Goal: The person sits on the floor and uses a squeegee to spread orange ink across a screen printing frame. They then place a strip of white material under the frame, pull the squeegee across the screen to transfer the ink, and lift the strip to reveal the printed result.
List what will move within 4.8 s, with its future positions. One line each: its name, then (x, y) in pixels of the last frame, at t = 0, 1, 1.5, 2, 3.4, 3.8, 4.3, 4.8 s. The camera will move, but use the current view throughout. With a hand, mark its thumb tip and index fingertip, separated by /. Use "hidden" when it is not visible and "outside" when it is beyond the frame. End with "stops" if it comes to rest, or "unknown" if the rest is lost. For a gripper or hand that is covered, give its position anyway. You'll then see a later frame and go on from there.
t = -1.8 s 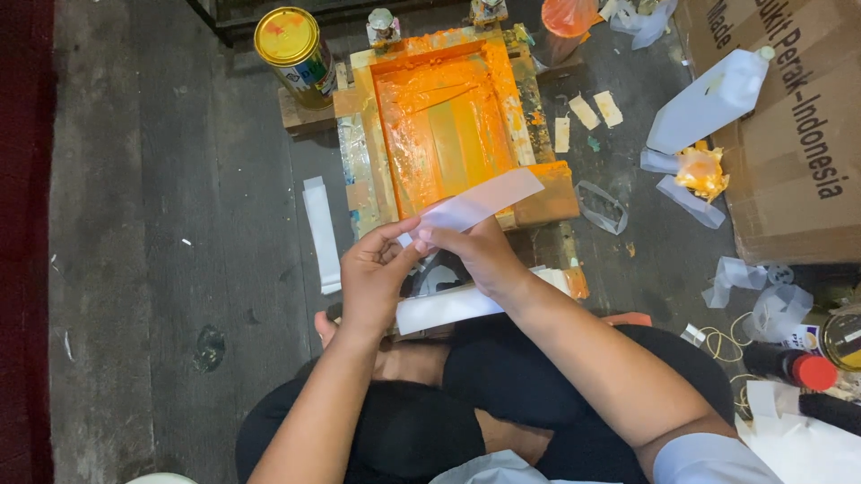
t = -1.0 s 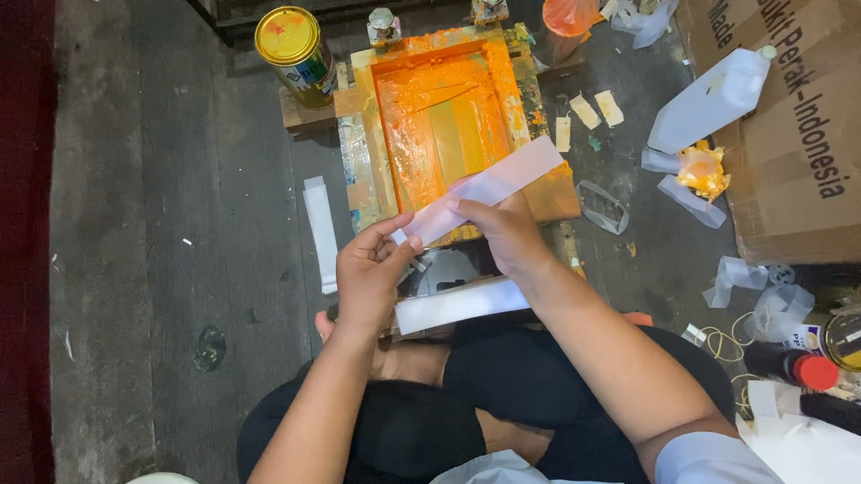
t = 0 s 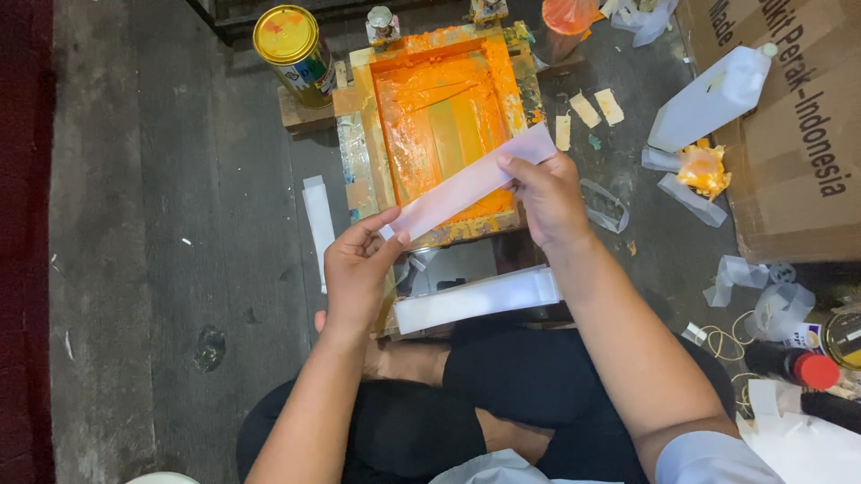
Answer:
translucent white strip: (468, 184) (463, 190) (334, 231) (102, 267) (124, 279) (315, 282) stops
left hand: (409, 240)/(398, 211) (407, 240)/(396, 210) (329, 240)/(322, 217) (262, 261)/(264, 252) (308, 276)/(299, 255) (305, 260)/(303, 243) (411, 303)/(417, 296) (432, 309)/(431, 284)
right hand: (492, 154)/(502, 146) (530, 141)/(534, 135) (486, 136)/(485, 122) (316, 145)/(298, 141) (291, 231)/(269, 212) (391, 276)/(369, 257) (503, 304)/(492, 281) (514, 304)/(505, 281)

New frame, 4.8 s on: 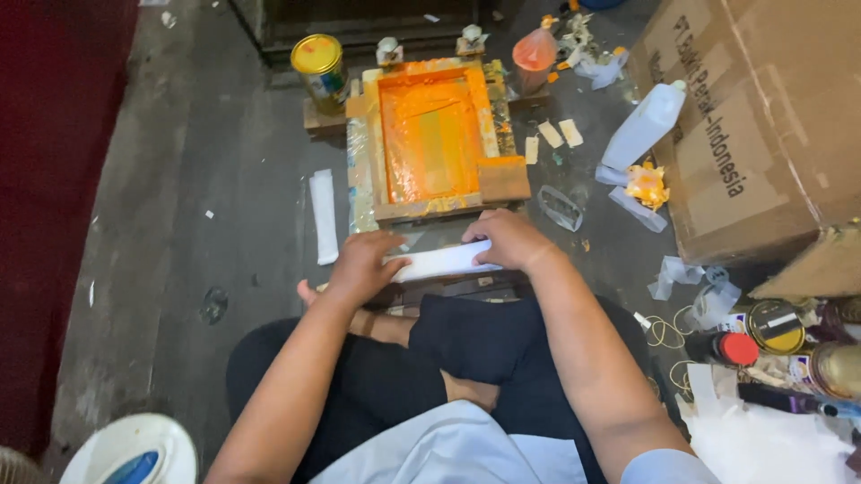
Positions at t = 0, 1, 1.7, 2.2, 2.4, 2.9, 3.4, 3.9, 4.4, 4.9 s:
translucent white strip: (445, 261) (443, 252) (409, 208) (400, 191) (401, 169) (424, 198) (459, 193) (456, 209) stops
left hand: (405, 262)/(405, 242) (401, 260)/(398, 254) (358, 190)/(351, 184) (382, 204)/(375, 185) (426, 232)/(416, 200) (422, 232)/(417, 208) (426, 250)/(427, 226) (417, 256)/(421, 236) (414, 247)/(410, 243) (422, 254)/(412, 240)
right hand: (475, 262)/(468, 244) (474, 241)/(474, 240) (455, 199)/(448, 197) (446, 201)/(441, 202) (425, 210)/(423, 202) (414, 217)/(418, 209) (447, 186)/(454, 176) (487, 161)/(490, 158) (490, 154)/(493, 154) (497, 153)/(492, 148)

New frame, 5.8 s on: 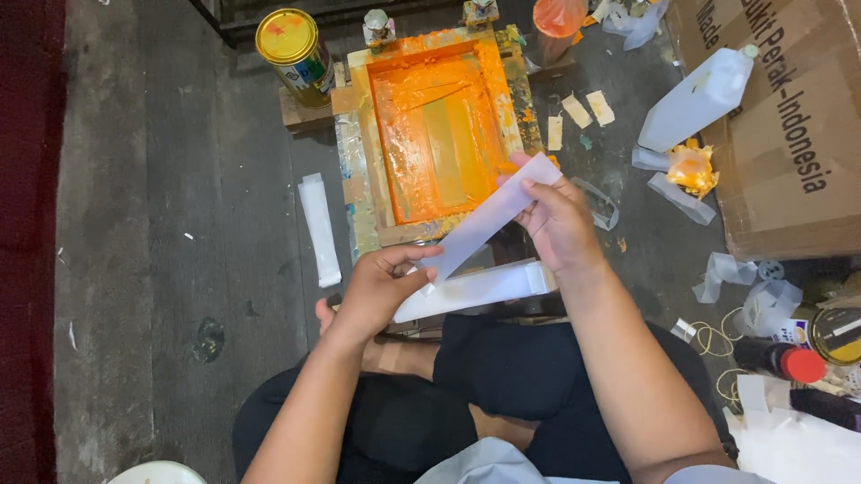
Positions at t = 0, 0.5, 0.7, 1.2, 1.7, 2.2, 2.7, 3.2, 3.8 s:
translucent white strip: (487, 219) (482, 206) (481, 206) (479, 214) (482, 217) (484, 222) (472, 225) (449, 240) (417, 272)
wooden squeegee: (537, 179) (537, 179) (537, 179) (537, 179) (537, 179) (537, 179) (537, 179) (537, 179) (515, 199)
left hand: (436, 276)/(435, 250) (436, 266)/(431, 235) (439, 266)/(436, 232) (435, 268)/(434, 237) (433, 271)/(435, 239) (429, 277)/(436, 246) (417, 263)/(423, 238) (409, 263)/(410, 237) (380, 282)/(386, 257)
right hand: (526, 183)/(516, 156) (450, 241)/(453, 213) (432, 261)/(437, 223) (443, 250)/(447, 213) (482, 213)/(491, 181) (527, 179)/(537, 155) (530, 191)/(536, 175) (533, 175)/(532, 152) (512, 229)/(508, 174)

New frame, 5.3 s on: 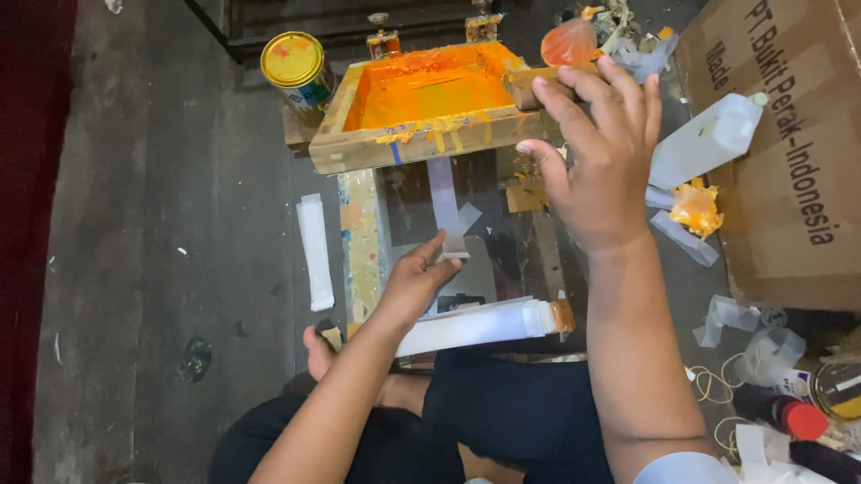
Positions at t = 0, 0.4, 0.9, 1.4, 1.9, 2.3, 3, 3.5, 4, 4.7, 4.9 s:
translucent white strip: (443, 192) (444, 194) (445, 197) (447, 200) (447, 202) (445, 220) (445, 220) hidden hidden hidden hidden
wooden screen printing frame with orange ink: (430, 102) (429, 103) (427, 103) (429, 105) (431, 107) (438, 120) (437, 160) (442, 163) stops
wooden squeegee: (538, 87) (517, 104) (474, 117) (459, 126) (446, 138) (458, 164) (476, 228) (477, 201) (427, 161) (429, 244) (412, 178)
left hand: (458, 260)/(444, 231) (457, 259)/(443, 230) (460, 291)/(456, 260) (460, 298)/(452, 264) (462, 296)/(451, 265) (353, 238)/(358, 209) (391, 283)/(366, 230) (395, 285)/(371, 236) (371, 237)/(372, 233) stops
right hand: (521, 133)/(540, 85) (523, 134)/(540, 88) (520, 137)/(539, 88) (517, 140)/(539, 94) (517, 142)/(539, 97) (519, 182)/(537, 117) (521, 266)/(493, 192) (521, 206)/(509, 194) (468, 158)/(455, 154) (467, 231)/(454, 232) (469, 170)/(447, 158)

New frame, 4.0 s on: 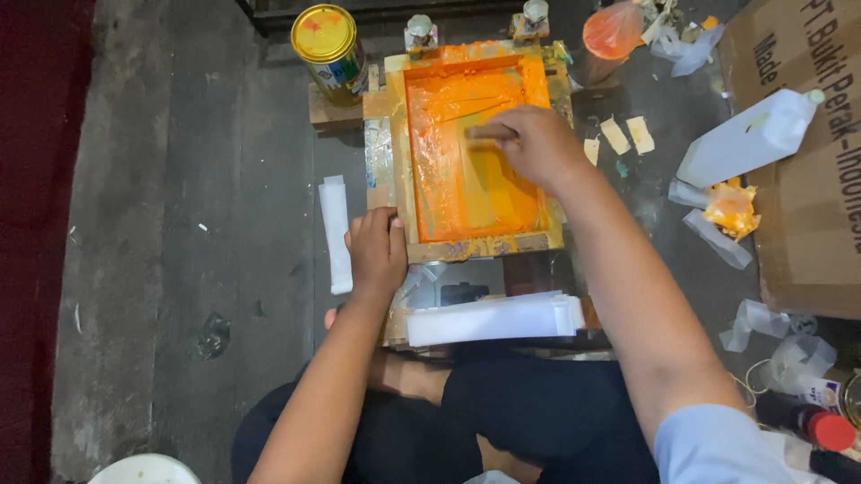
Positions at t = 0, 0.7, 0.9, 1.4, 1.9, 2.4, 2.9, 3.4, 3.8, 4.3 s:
wooden squeegee: (494, 137) (493, 213) (485, 144) (488, 185) (482, 153) (488, 191) (478, 145) (489, 216) (475, 151) (485, 208)
right hand: (504, 142)/(491, 137) (502, 217)/(487, 218) (507, 154)/(484, 141) (501, 195)/(482, 180) (502, 163)/(477, 150) (504, 195)/(476, 183) (491, 154)/(474, 137) (511, 220)/(480, 210) (493, 159)/(469, 147) (507, 204)/(484, 213)

